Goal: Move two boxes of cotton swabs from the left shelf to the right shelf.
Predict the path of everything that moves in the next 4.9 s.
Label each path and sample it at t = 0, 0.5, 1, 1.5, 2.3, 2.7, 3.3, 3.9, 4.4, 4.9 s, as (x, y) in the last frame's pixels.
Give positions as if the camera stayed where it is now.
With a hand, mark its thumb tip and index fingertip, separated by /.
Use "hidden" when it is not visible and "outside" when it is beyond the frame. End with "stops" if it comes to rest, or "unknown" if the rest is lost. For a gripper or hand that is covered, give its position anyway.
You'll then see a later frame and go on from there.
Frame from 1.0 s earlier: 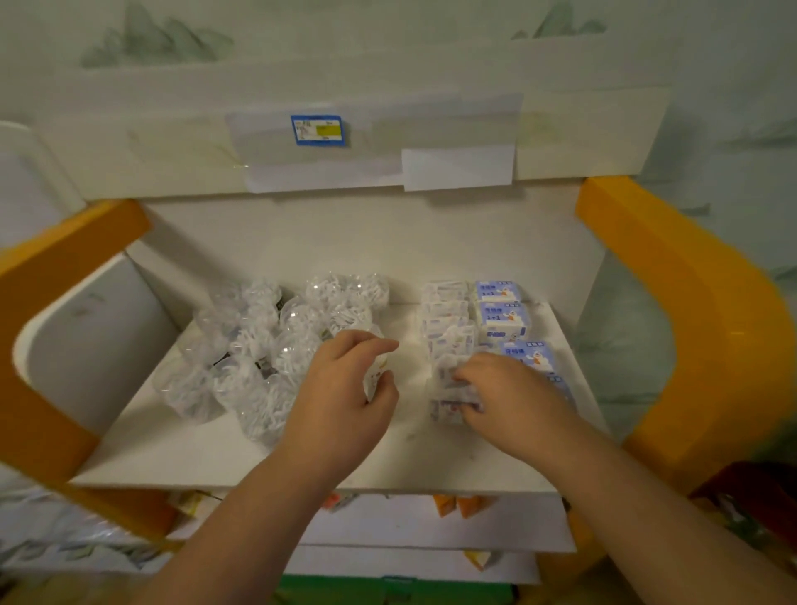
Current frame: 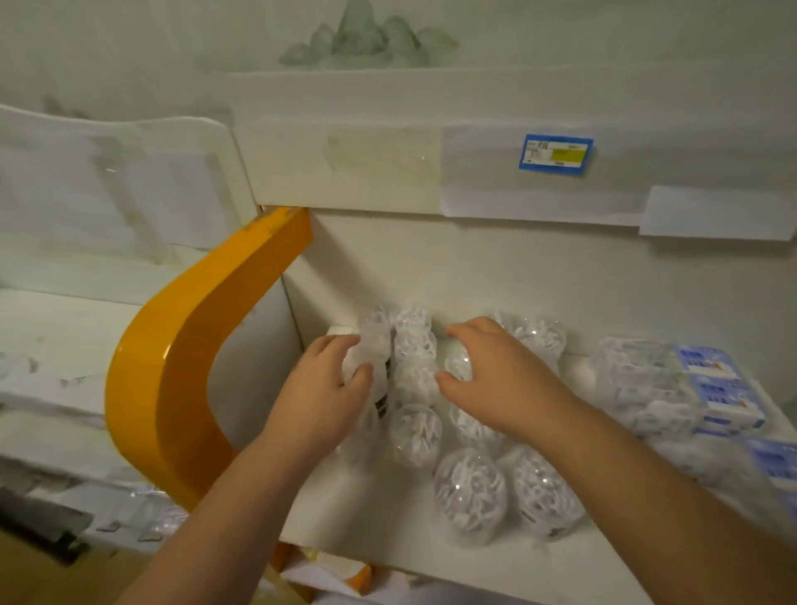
slim clear jar of white picks: (416, 434) (416, 434) (416, 434) (407, 425) hidden hidden (400, 428) stops
round clear jar of white picks: (471, 495) (471, 495) (471, 495) (471, 495) (471, 495) (471, 495) (471, 495) (491, 477) (496, 479) (483, 475)
round clear jar of white picks: (545, 493) (545, 493) (545, 493) (545, 493) (545, 493) (545, 493) (545, 493) (565, 501) (597, 510) (668, 534)
left hand: (368, 358)/(358, 326) (374, 357)/(362, 327) (367, 363)/(357, 334) (370, 380)/(355, 348) (503, 364)/(499, 337) (504, 360)/(504, 328) (531, 532)/(543, 422) (512, 512)/(510, 402) (534, 533)/(521, 405) outside/(763, 459)
right hand: (434, 370)/(440, 323) (393, 386)/(403, 349) (387, 401)/(400, 344) (383, 447)/(380, 381) (517, 375)/(537, 330) (542, 386)/(551, 350) (533, 448)/(560, 380) (570, 546)/(568, 401) (589, 555)/(577, 425) (796, 588)/(778, 464)

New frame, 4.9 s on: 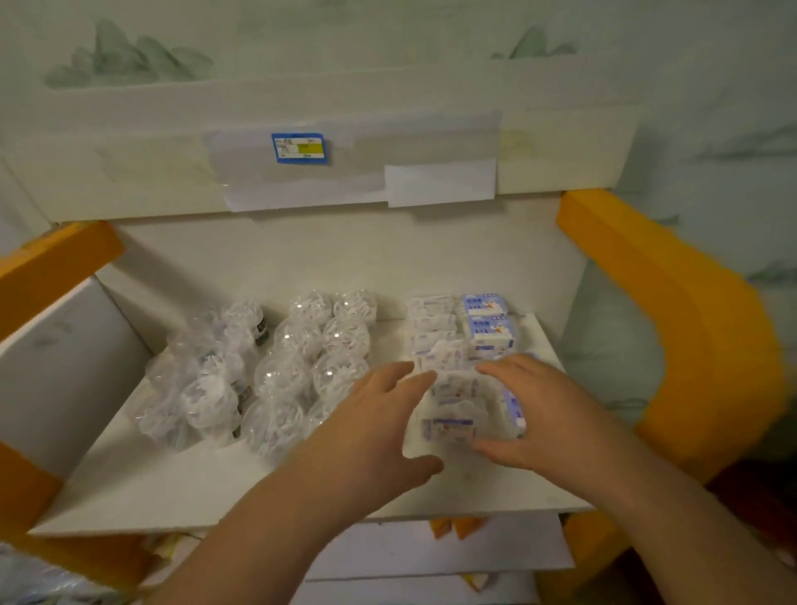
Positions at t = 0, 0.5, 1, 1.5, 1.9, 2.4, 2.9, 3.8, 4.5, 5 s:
clear rectangular box of white picks: (455, 420) (459, 417) (459, 413) (437, 383) (427, 374) (446, 368) (448, 371) (439, 380) stops
blue-labelled box of picks: (516, 414) (530, 417) (541, 406) (552, 395) (539, 404) (523, 414) (521, 419) (505, 400) stops
blue-labelled box of picks: (519, 372) (517, 373) (528, 365) (528, 365) (528, 365) (512, 370) (513, 373) (499, 355) stops
left hand: (446, 460)/(440, 358) (452, 419)/(455, 398) (434, 404)/(441, 363) (402, 358)/(403, 321) (395, 344)/(398, 310) (454, 376)/(444, 332) (451, 388)/(433, 335) (458, 395)/(440, 304) (462, 385)/(442, 298) (466, 382)/(443, 298)
right hand: (465, 446)/(468, 363) (507, 448)/(507, 381) (462, 416)/(456, 376) (453, 382)/(442, 365) (440, 372)/(434, 347) (502, 437)/(509, 355) (529, 434)/(518, 372) (507, 379)/(495, 344) (498, 311)/(501, 292) (499, 310)/(506, 298)

